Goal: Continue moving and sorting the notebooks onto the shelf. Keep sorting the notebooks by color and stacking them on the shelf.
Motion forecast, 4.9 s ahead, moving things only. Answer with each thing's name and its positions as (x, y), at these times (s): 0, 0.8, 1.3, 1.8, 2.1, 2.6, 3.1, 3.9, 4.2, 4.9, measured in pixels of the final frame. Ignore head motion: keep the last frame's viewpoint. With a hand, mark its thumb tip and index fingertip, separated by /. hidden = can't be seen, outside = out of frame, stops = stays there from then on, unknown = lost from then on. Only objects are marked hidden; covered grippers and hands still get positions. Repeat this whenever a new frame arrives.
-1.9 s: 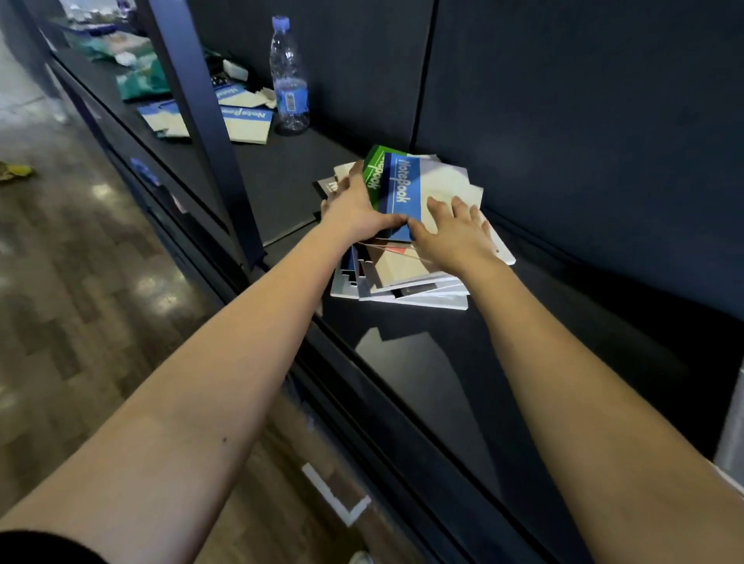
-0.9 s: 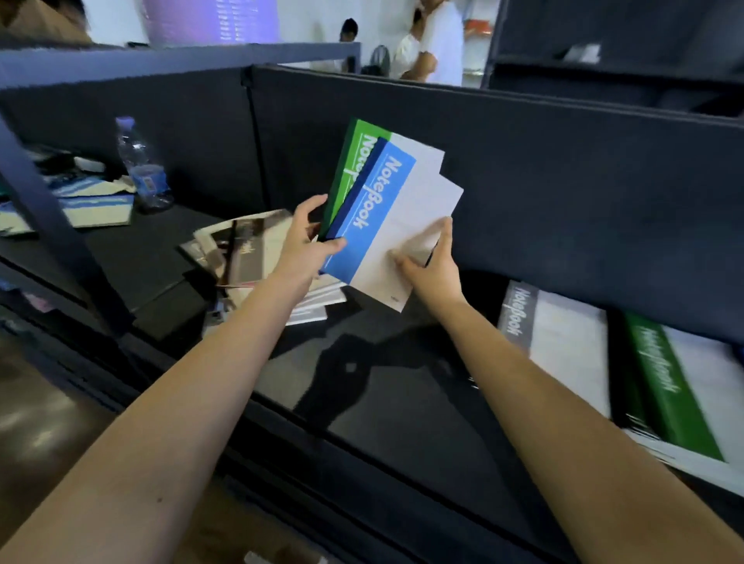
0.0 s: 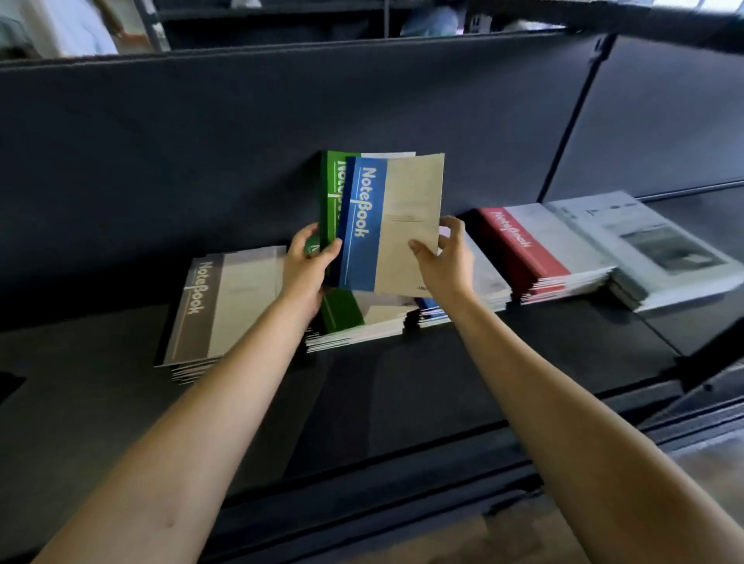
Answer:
blue-striped notebook: (393, 224) (443, 258) (439, 256) (449, 255) stops
green-striped notebook: (339, 198) (347, 275) (341, 272) (339, 273) (337, 272) (340, 273) (337, 275) (341, 272) (349, 276) (349, 276)
left hand: (342, 242)/(326, 224) (316, 288)/(286, 256) (402, 287)/(388, 261) (398, 286)/(392, 259) (408, 300)/(392, 263) (408, 296)/(392, 263) (408, 294)/(394, 263) (407, 285)/(387, 260) (338, 283)/(329, 261) (77, 461)/(72, 430)
right hand: (415, 240)/(433, 225) (473, 258)/(472, 217) (428, 264)/(445, 251) (408, 274)/(419, 247) (399, 280)/(421, 244) (403, 277)/(420, 244) (404, 274)/(414, 246) (402, 274)/(410, 245) (367, 253)/(372, 231) (113, 397)/(97, 386)

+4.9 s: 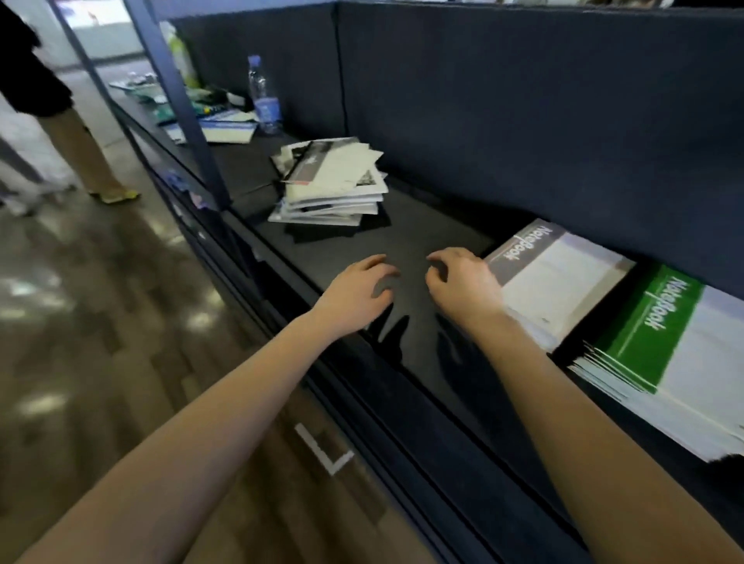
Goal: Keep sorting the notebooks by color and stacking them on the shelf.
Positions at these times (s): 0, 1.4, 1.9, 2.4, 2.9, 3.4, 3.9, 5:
gray-striped notebook: (329, 160) (336, 159) (341, 158) (349, 163) (355, 166) (397, 171) (525, 205) outside
red-striped notebook: hidden (329, 196) (339, 192) (336, 195) (341, 200) (368, 221) (475, 271) outside
white Time & Memory notebook: hidden (324, 208) (333, 208) (329, 208) (329, 212) (348, 228) (445, 274) (734, 429)
left hand: (390, 286)/(399, 268) (316, 176)/(303, 157) (325, 176)/(313, 141) (330, 172)/(308, 143) (333, 183)/(317, 140) (345, 168)/(332, 124) (457, 200)/(462, 158) outside
right hand: (432, 269)/(428, 256) (354, 170)/(367, 174) (370, 168)/(387, 165) (368, 173)/(391, 171) (369, 177)/(394, 175) (396, 201)/(418, 188) (526, 248)/(561, 231) outside

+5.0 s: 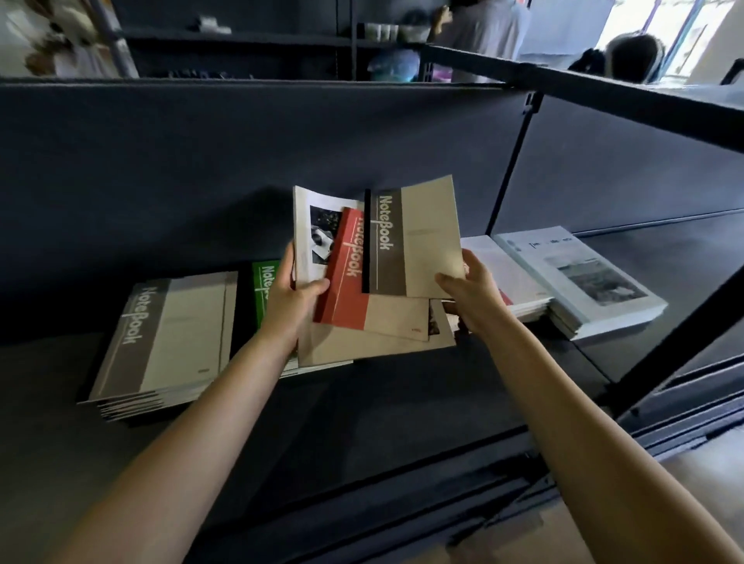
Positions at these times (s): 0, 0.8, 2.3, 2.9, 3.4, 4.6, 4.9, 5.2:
gray-striped notebook: (413, 240) (176, 283) (190, 323) stops
red-striped notebook: (360, 291) outside (112, 330) (538, 229) (549, 245) (542, 238) stops
white Time & Memory notebook: (343, 337) outside (175, 398) (444, 257) (425, 252) (543, 255) (538, 281) (550, 277)
left hand: (327, 282)/(303, 238) outside (197, 307)/(167, 249) (420, 264)/(394, 211) (381, 260)/(351, 213) (488, 259)/(487, 227) (480, 257)/(485, 242) (468, 276)/(480, 255)
right hand: (436, 276)/(441, 249) (208, 318)/(222, 290) (269, 306)/(321, 278) (522, 260)/(550, 214) (545, 267)/(546, 223) (572, 272)/(587, 219) (555, 287)/(570, 257) (489, 296)/(495, 265)

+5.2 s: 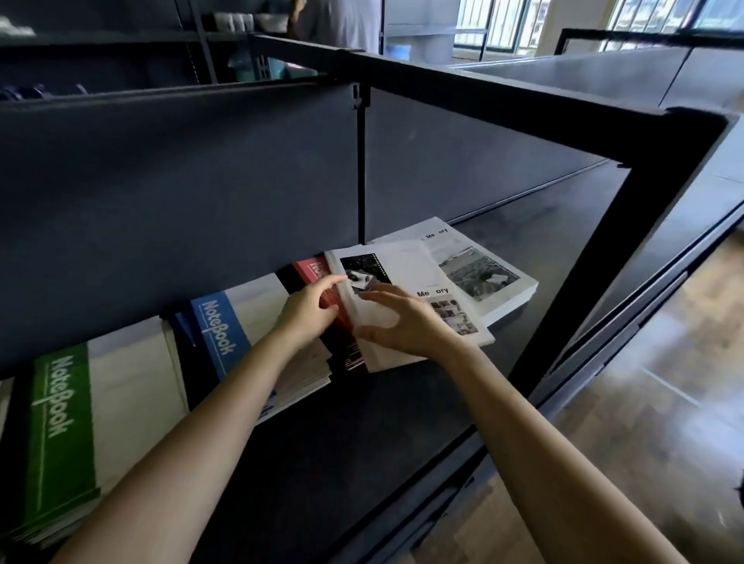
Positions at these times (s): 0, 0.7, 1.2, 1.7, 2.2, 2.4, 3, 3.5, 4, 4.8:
white Time & Memory notebook: (409, 297) (438, 266) (448, 262) (453, 263) (460, 271) (460, 271) hidden hidden hidden hidden
left hand: (334, 305)/(344, 276) (337, 304)/(356, 300) (342, 307)/(362, 300) (341, 298)/(349, 286) (268, 306)/(290, 299) (204, 325)/(229, 316) outside unknown
right hand: (354, 329)/(359, 287) (435, 314)/(408, 284) (428, 292)/(418, 284) (421, 283)/(418, 279) (348, 301)/(339, 288) (283, 303)/(271, 292) outside outside outside outside

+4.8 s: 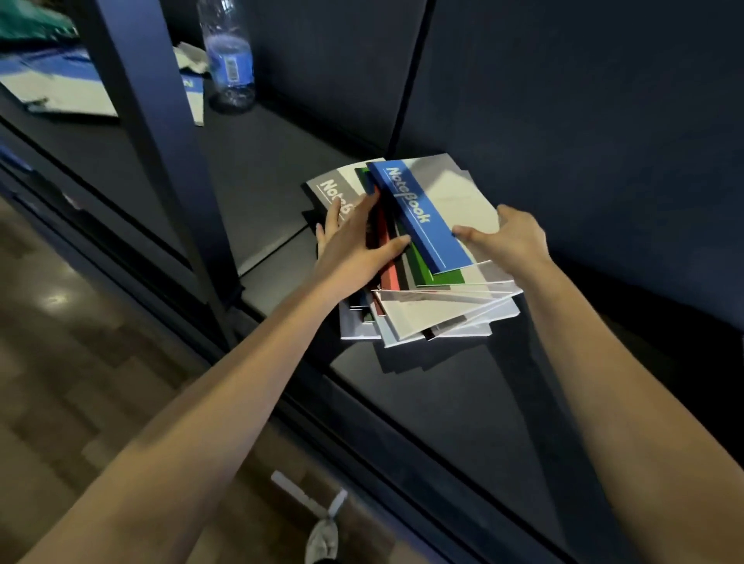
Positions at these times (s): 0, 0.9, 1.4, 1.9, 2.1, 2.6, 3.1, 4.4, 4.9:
blue-striped notebook: (432, 212) (477, 240) (493, 262) (486, 262) (455, 242) (471, 226) (459, 264) outside outside
green-striped notebook: (439, 276) (438, 291) (473, 318) (458, 320) (421, 310) (437, 310) hidden outside outside
gray-striped notebook: (409, 279) (453, 315) (479, 335) hidden hidden hidden hidden hidden outside
red-striped notebook: (389, 270) (393, 268) (434, 266) (497, 270) (522, 272) stops
left hand: (404, 232)/(376, 187) (478, 187)/(453, 169) (478, 173)/(474, 185) (514, 238)/(495, 193) (463, 202)/(452, 173) (466, 196)/(467, 152) (442, 247)/(428, 206) outside outside
right hand: (453, 224)/(488, 219) (511, 245)/(541, 229) (528, 295)/(536, 288) (516, 280)/(542, 254) (485, 273)/(510, 246) (500, 257)/(526, 220) (462, 293)/(479, 249) outside outside

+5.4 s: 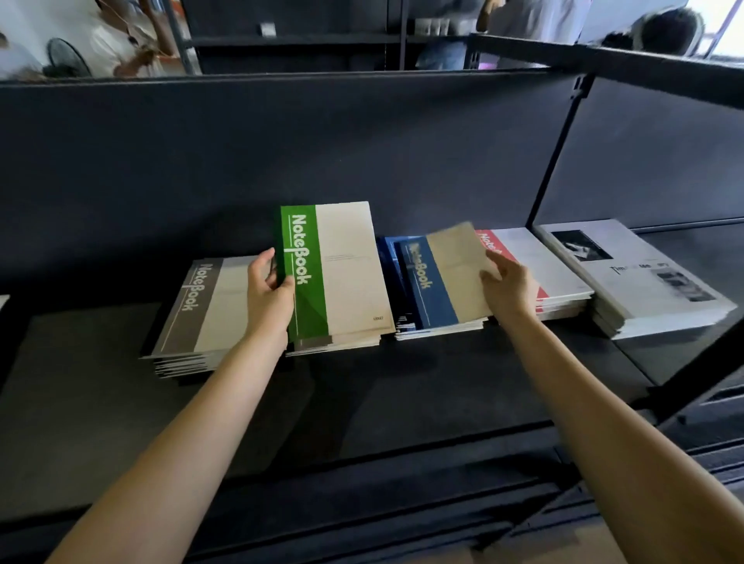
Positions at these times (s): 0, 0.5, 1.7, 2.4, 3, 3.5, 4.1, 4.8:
blue-striped notebook: (451, 277) (427, 273) (440, 275) stops
green-striped notebook: (335, 270) (336, 269) (301, 258) (323, 281) (321, 278) (318, 276) (320, 278) (331, 282)
gray-striped notebook: (325, 343) (318, 342) (211, 287) (213, 301) (211, 294) (214, 294) (211, 293) (218, 299)
left hand: (289, 280)/(275, 250) (287, 277)/(273, 247) (182, 279)/(156, 255) (209, 297)/(198, 254) (256, 302)/(257, 272) (255, 303)/(258, 273) (258, 300)/(257, 269) (224, 273)/(229, 250)
right hand: (486, 271)/(488, 249) (452, 279)/(452, 279) (338, 268)/(349, 224) (292, 288)/(311, 270) (287, 295)/(304, 267) (295, 278)/(306, 263) (285, 289)/(306, 267) (256, 253)/(263, 245)

